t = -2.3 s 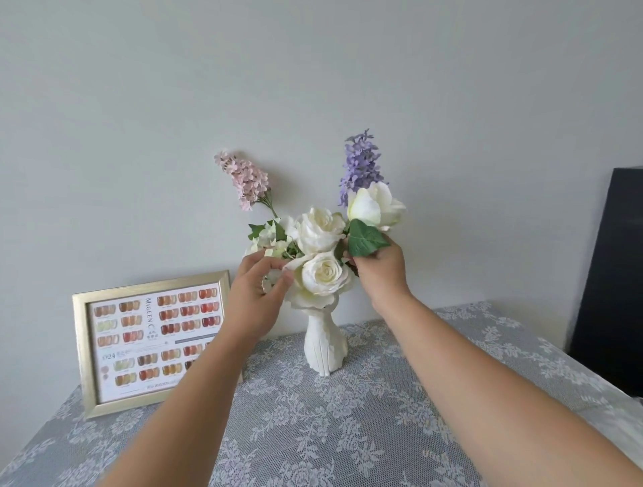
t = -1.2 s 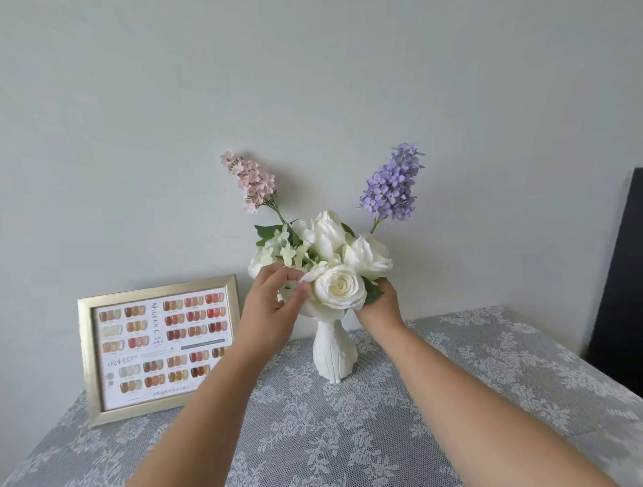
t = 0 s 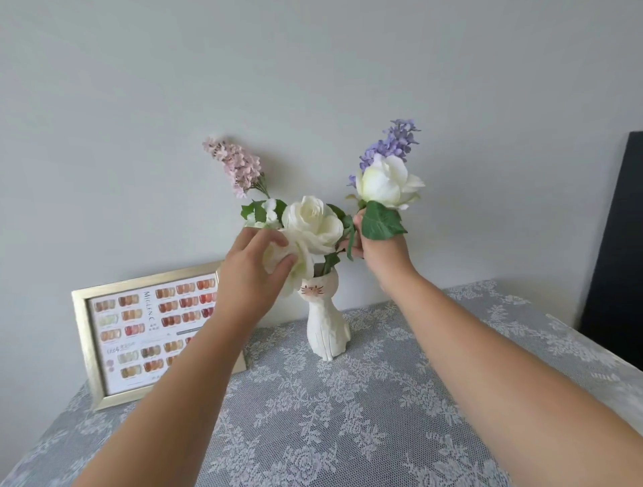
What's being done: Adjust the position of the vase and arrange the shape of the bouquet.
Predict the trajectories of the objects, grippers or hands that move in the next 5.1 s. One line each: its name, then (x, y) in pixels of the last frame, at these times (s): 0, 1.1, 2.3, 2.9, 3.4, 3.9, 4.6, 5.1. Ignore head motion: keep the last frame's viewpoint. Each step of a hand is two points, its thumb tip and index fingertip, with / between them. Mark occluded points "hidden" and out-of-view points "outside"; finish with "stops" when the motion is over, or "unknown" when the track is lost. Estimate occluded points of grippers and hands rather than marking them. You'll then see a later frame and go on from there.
white ceramic vase: (325, 321) (325, 321) (326, 331) (330, 342) stops
pink lilac stem: (237, 166) (237, 166) (203, 179) (213, 176) (216, 173) (251, 127) (281, 150) (301, 165)
purple lilac stem: (389, 149) (389, 149) (363, 166) (389, 170) (377, 163) (320, 105) (343, 117) (331, 108)
white rose with leaf: (388, 183) (332, 249) (356, 216) (369, 227) stops
white rose: (288, 258) (278, 263) (353, 248) (345, 258) stops
white hydrangea sprig: (263, 215) (263, 215) (285, 256) (257, 260) stops
left hand: (294, 255)/(283, 245) (296, 255)/(294, 249) (328, 338)/(322, 310) (244, 304)/(237, 284) (261, 212)/(264, 212) (276, 171)/(277, 180) (296, 199)/(285, 214) (292, 209)/(283, 214)
right hand: (357, 220)/(351, 225) (335, 263)/(335, 263) (322, 334)/(328, 311) (420, 257)/(426, 244) (354, 211)/(361, 216) (318, 159)/(322, 160) (347, 165)/(347, 166) (336, 158)/(339, 160)

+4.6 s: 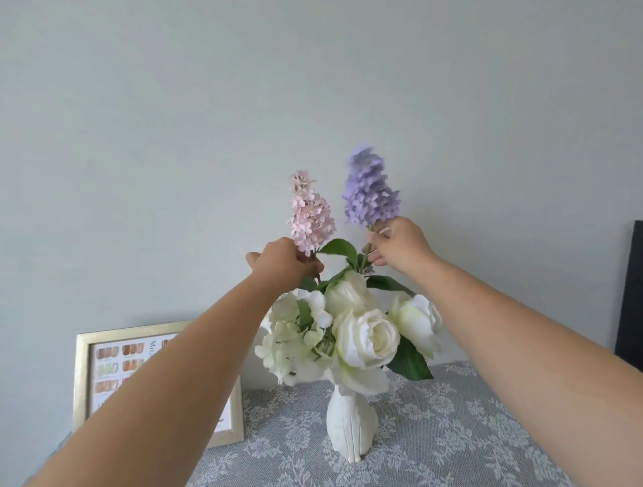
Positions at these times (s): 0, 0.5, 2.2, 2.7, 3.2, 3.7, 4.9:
pink lilac stem: (309, 216) (326, 231) (320, 254) (309, 254) stops
purple lilac stem: (369, 190) (359, 183) (345, 219) (366, 216) stops
white rose with leaf: (417, 319) (417, 319) (417, 319) (417, 319) (411, 291) (415, 319) (415, 319)
white rose: (350, 295) (350, 295) (350, 295) (350, 295) (350, 295) (362, 302) (347, 284)
left hand: (318, 262)/(307, 275) (313, 271)/(305, 275) (303, 285)/(307, 281) (275, 274)/(281, 270) (337, 341)/(323, 295) (333, 338)/(324, 297) (358, 362)/(329, 305)
right hand: (370, 233)/(369, 234) (361, 226)/(364, 229) (348, 268)/(354, 266) (414, 263)/(414, 251) (384, 295)/(391, 263) (359, 285)/(363, 285) (349, 273)/(353, 267)

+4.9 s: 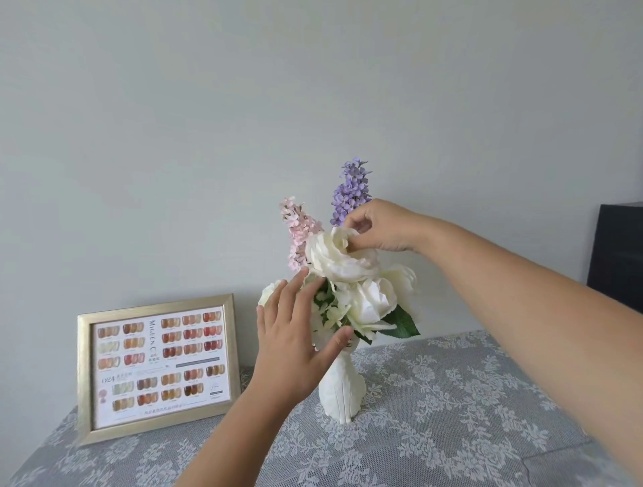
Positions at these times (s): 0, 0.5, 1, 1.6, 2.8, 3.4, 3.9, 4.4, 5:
white rose with leaf: (398, 284) (398, 284) (398, 284) (398, 284) (397, 282) (383, 271) (392, 274) (375, 264) (389, 274)
white rose: (340, 255) (343, 238) (336, 253) (346, 252) (346, 252) (346, 252) (346, 252) (346, 252) (340, 250)
white hydrangea sprig: (311, 309) (311, 309) (311, 309) (311, 309) (311, 309) (327, 305) (312, 313) (316, 307) (306, 310)
left hand: (349, 326)/(322, 278) (351, 325)/(338, 282) (349, 324)/(338, 284) (349, 329)/(330, 282) (315, 330)/(293, 292) (311, 304)/(302, 263) (280, 341)/(261, 309) (289, 298)/(282, 278) (324, 386)/(333, 370)
right hand: (340, 251)/(344, 245) (361, 243)/(365, 236) (332, 252)/(329, 229) (399, 230)/(394, 220) (409, 288)/(399, 288) (386, 270)/(381, 266) (415, 299)/(419, 276) (393, 277)/(384, 261) (362, 364)/(353, 355)

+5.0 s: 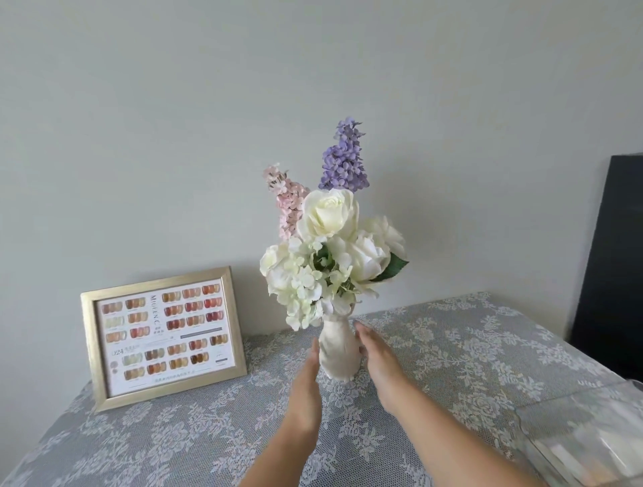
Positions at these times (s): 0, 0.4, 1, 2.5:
white ceramic vase: (339, 345) (331, 333) (318, 322) (317, 319)
pink lilac stem: (288, 201) (280, 197) (272, 192) (270, 192)
purple lilac stem: (344, 159) (339, 161) (326, 162) (324, 162)
white rose with leaf: (384, 238) (372, 237) (356, 234) (353, 232)
white rose: (329, 214) (312, 212) (298, 209) (299, 209)
white rose: (366, 256) (344, 255) (324, 248) (327, 247)
white hydrangea sprig: (301, 278) (285, 276) (272, 266) (274, 267)
left hand: (320, 349)/(330, 334) (338, 375)/(317, 329) (324, 358)/(304, 317) (316, 366)/(306, 321)
right hand: (359, 327)/(351, 320) (342, 346)/(340, 322) (328, 338)/(326, 312) (331, 331)/(331, 311)

